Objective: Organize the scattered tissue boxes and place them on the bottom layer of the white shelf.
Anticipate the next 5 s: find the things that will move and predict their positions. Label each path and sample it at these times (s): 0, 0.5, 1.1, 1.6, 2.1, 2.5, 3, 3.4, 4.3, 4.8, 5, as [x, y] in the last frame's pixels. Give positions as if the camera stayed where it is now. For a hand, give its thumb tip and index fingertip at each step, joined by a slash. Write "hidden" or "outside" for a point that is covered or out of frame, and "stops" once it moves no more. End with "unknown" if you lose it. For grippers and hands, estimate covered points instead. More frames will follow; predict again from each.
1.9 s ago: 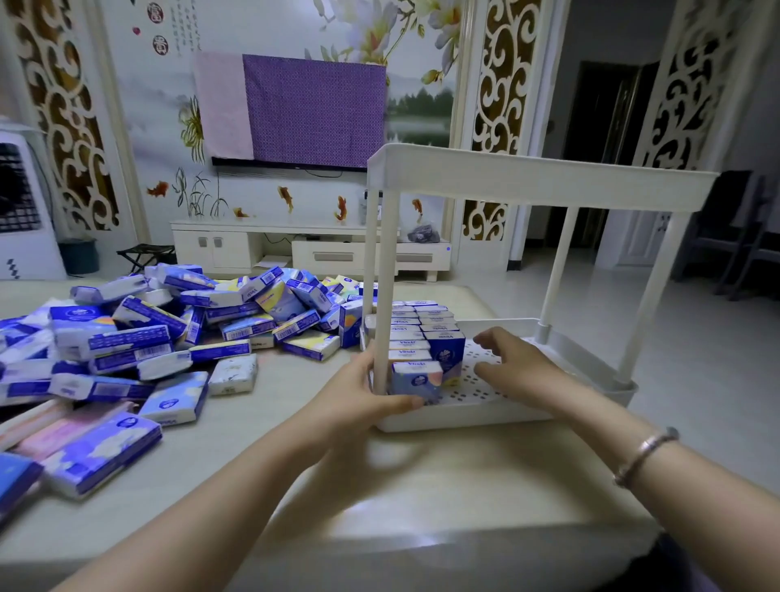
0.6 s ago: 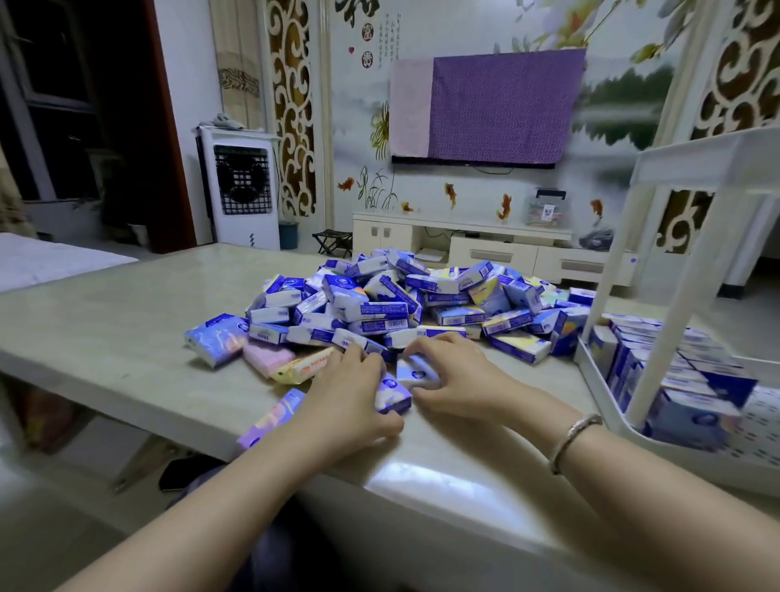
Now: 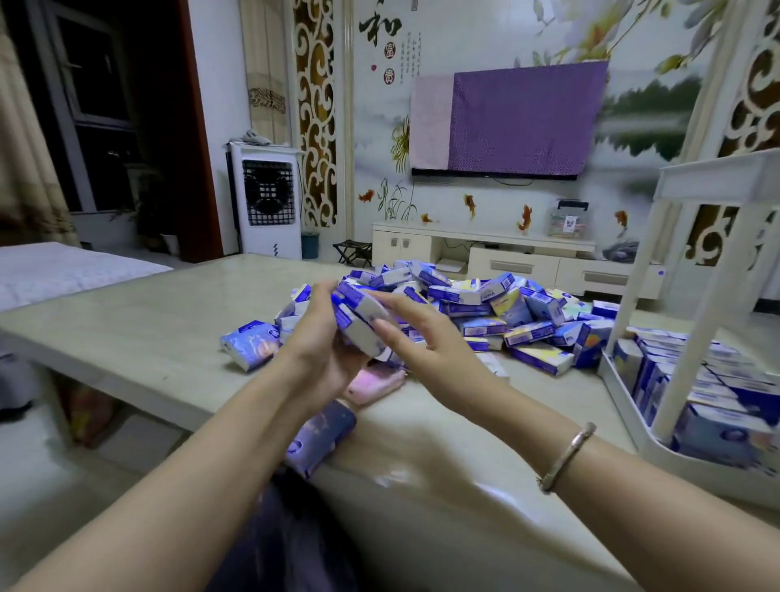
blue and purple tissue pack: [357, 331] [246, 349] [422, 342] [753, 384] outside [769, 400] outside hidden hidden hidden hidden
light blue tissue pack: [364, 306] [258, 336] [444, 329] outside outside outside outside hidden hidden hidden hidden
purple floral tissue pack: [321, 437] [319, 430] [497, 299] [768, 330] outside [767, 446] outside hidden hidden hidden hidden
blue and white tissue pack: [402, 321] [402, 321] [402, 321] [402, 321] [402, 321] [402, 321] [402, 321] [402, 321] [416, 318] [381, 298] [370, 298]
blue and white tissue pack: [418, 304] [418, 304] [418, 304] [418, 304] [418, 304] [418, 304] [418, 304] [418, 304] [460, 287] [390, 281] [380, 284]
left hand: [354, 286]/[389, 301] [250, 305]/[243, 319] [436, 293]/[448, 302] [767, 315]/outside [752, 388]/[707, 409] [730, 470]/[718, 413] [706, 454]/[720, 417] [548, 376]/[546, 347] [425, 318]/[414, 314] [387, 260]/[372, 274] [373, 260]/[369, 271]
right hand: [377, 321]/[359, 298] [293, 467]/[295, 403] [509, 314]/[500, 289] [746, 421]/outside outside outside/[774, 389] outside [648, 396]/[616, 368] [472, 294]/[465, 283] [431, 301]/[415, 278] [406, 323]/[408, 306]

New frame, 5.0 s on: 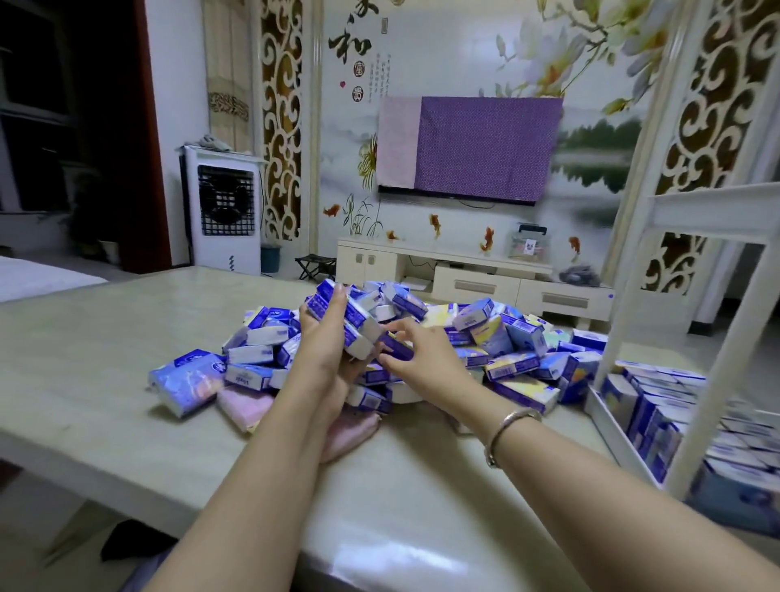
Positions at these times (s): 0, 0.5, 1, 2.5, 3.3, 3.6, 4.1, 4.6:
blue and white tissue pack: [340, 327] [420, 335] [719, 334] [764, 389] hidden hidden hidden hidden
blue and white tissue pack: [352, 311] [443, 325] outside outside hidden hidden hidden hidden
blue and cream tissue pack: [395, 345] [519, 294] outside [774, 429] outside hidden hidden hidden
blue and green tissue pack: hidden hidden hidden hidden hidden [417, 421] [413, 386] [409, 359]
dark blue and cream tissue pack: hidden hidden hidden [445, 380] [445, 380] [445, 380] [445, 380] [444, 359]
left hand: [345, 284]/[339, 296] [445, 286]/[419, 292] outside [709, 401]/[683, 386] outside [650, 399]/[720, 408] [406, 404]/[393, 358] [405, 377]/[401, 341]
right hand: [380, 355]/[383, 335] [524, 294]/[527, 284] outside/[771, 254] [771, 444]/[765, 431] outside outside [476, 380]/[470, 352] [445, 360]/[446, 356]

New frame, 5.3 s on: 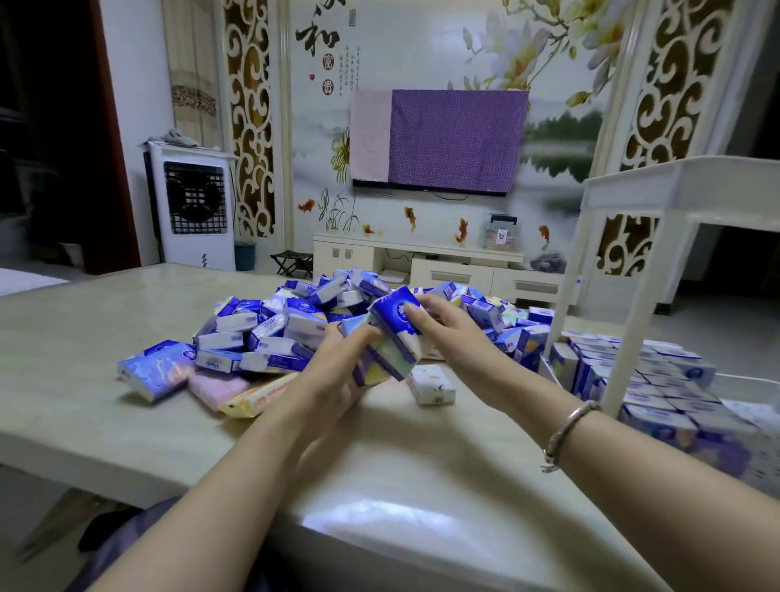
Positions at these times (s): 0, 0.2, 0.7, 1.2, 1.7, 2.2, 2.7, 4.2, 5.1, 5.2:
blue and green tissue pack: [372, 350] [383, 356] [535, 326] outside [774, 389] [768, 388] hidden hidden hidden hidden
dark blue and cream tissue pack: [400, 322] [406, 332] [530, 343] outside [725, 408] [714, 415] hidden hidden hidden hidden
dark blue tissue pack: hidden hidden [341, 338] [341, 338] [341, 338] [341, 338] [341, 338] [314, 347] [288, 349] [290, 346]
blue and peach tissue pack: hidden hidden [345, 377] [345, 377] [345, 377] [345, 377] [345, 377] [350, 324] [287, 326] [298, 330]
light blue patterned tissue pack: hidden hidden hidden hidden hidden hidden hidden hidden [343, 324] [364, 308]
left hand: [386, 331]/[375, 318] [410, 311]/[386, 322] [552, 330]/[487, 286] [757, 359]/[738, 300] [670, 389]/[651, 387] [672, 385]/[671, 405] [598, 360]/[622, 378] [312, 328]/[308, 335] [274, 307]/[260, 328] [294, 303]/[273, 327]
right hand: [403, 305]/[392, 304] [402, 311]/[388, 318] [534, 369]/[489, 335] outside [724, 439]/[700, 395] [741, 447]/[700, 407] [779, 400]/[733, 378] [370, 325]/[371, 303] [347, 320]/[349, 318] [380, 300]/[377, 301]

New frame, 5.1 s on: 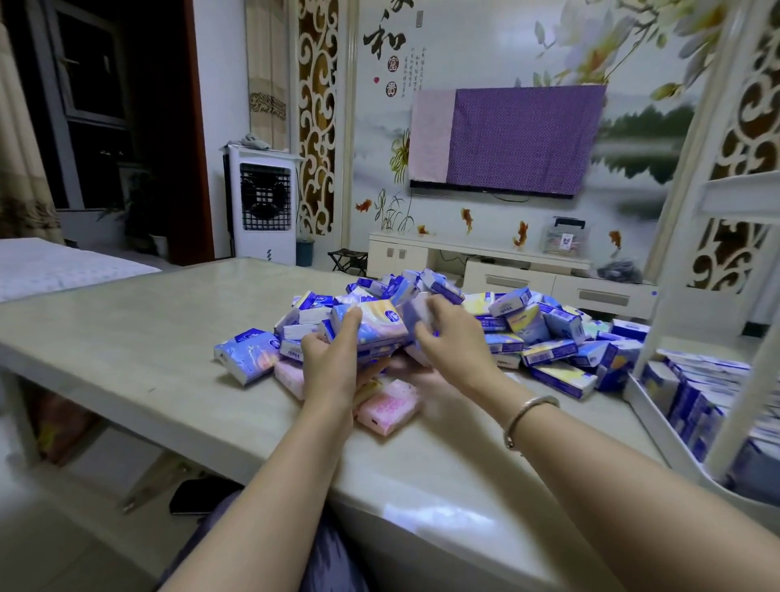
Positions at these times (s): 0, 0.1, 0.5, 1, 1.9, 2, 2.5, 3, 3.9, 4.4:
dark blue tissue pack: [364, 345] [368, 343] [490, 326] outside outside outside outside hidden hidden hidden
blue and peach tissue pack: [372, 323] [384, 328] [535, 329] outside outside outside outside hidden hidden hidden
light blue patterned tissue pack: [420, 325] [445, 310] [592, 336] outside outside outside outside stops
blue and lilac tissue pack: hidden hidden hidden hidden [436, 342] [436, 342] [436, 342] [436, 342] [452, 337] [461, 335]
blue and yellow tissue pack: hidden hidden hidden hidden hidden hidden hidden hidden [474, 324] [515, 330]
left hand: [360, 304]/[342, 323] [381, 301]/[354, 323] [549, 314]/[511, 314] outside outside outside outside outside [438, 337]/[421, 315] [448, 343]/[438, 328]
right hand: [424, 321]/[426, 320] [462, 304]/[459, 304] [600, 331]/[595, 326] outside outside outside outside outside [492, 346]/[489, 324] [525, 316]/[528, 316]

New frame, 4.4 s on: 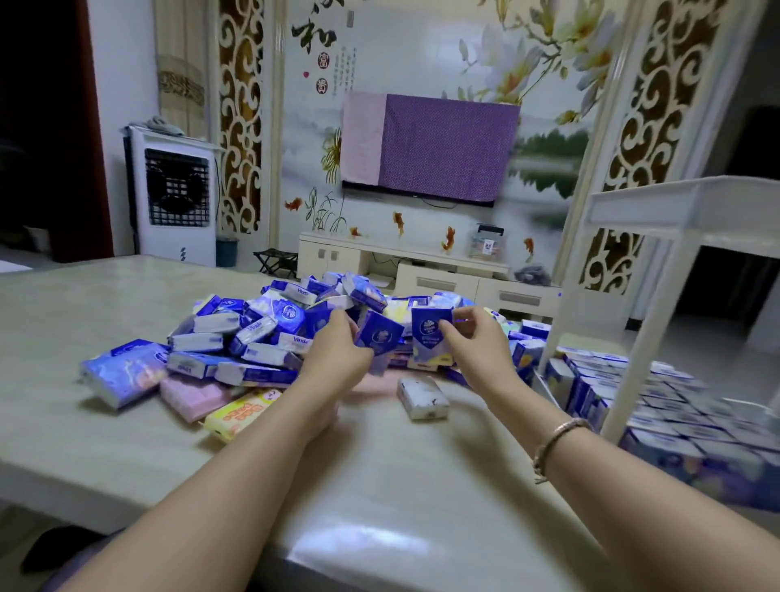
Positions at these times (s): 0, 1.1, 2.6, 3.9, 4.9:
blue and lilac tissue pack: [378, 339] [356, 339] outside hidden hidden
blue and yellow tissue pack: [431, 333] [374, 338] outside [713, 377] hidden
blue and white tissue pack: hidden [443, 344] outside [729, 402] outside
left hand: [365, 349]/[355, 333] [385, 324]/[368, 309] outside [686, 391]/[667, 370] [587, 393]/[606, 414]
right hand: [441, 319]/[444, 319] [457, 342]/[452, 326] outside [721, 426]/[711, 422] [744, 436]/[682, 418]

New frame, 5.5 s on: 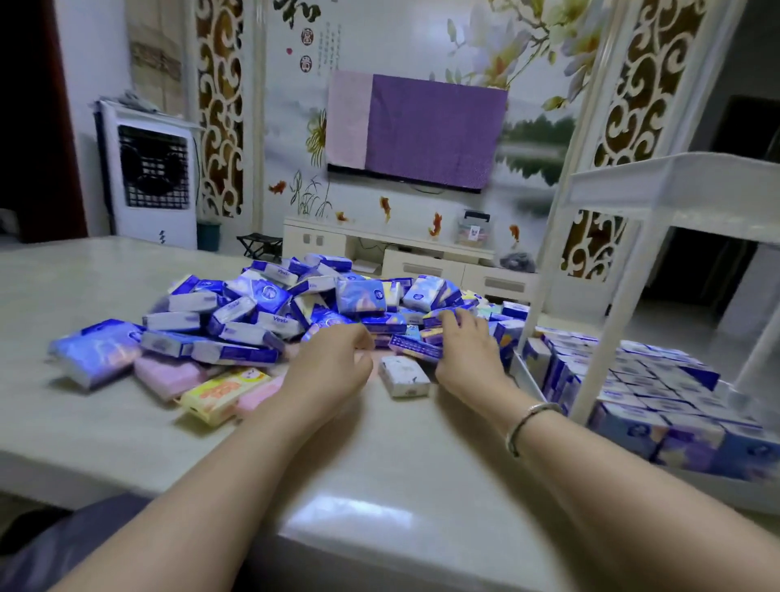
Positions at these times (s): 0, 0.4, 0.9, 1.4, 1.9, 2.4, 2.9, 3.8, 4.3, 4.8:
light blue patterned tissue pack: [416, 349] [413, 343] [405, 308] [374, 315] [373, 314] [540, 301] outside [726, 406] [739, 409] hidden
blue and yellow tissue packs: hidden hidden hidden [433, 332] [424, 303] [569, 251] outside [715, 381] [729, 383] hidden
left hand: [363, 350]/[373, 340] [368, 359]/[376, 337] [397, 350]/[387, 269] [378, 334]/[367, 303] [399, 305]/[384, 286] [537, 233]/[549, 236] outside [697, 386]/[683, 372] [721, 372]/[711, 358] [440, 365]/[465, 353]
right hand: [450, 354]/[441, 313] [443, 351]/[432, 330] [415, 333]/[428, 335] [427, 341]/[437, 301] [422, 295]/[431, 295] [565, 239]/[573, 241] outside/[744, 309] [734, 442]/[687, 412] outside/[769, 370] [556, 381]/[520, 369]

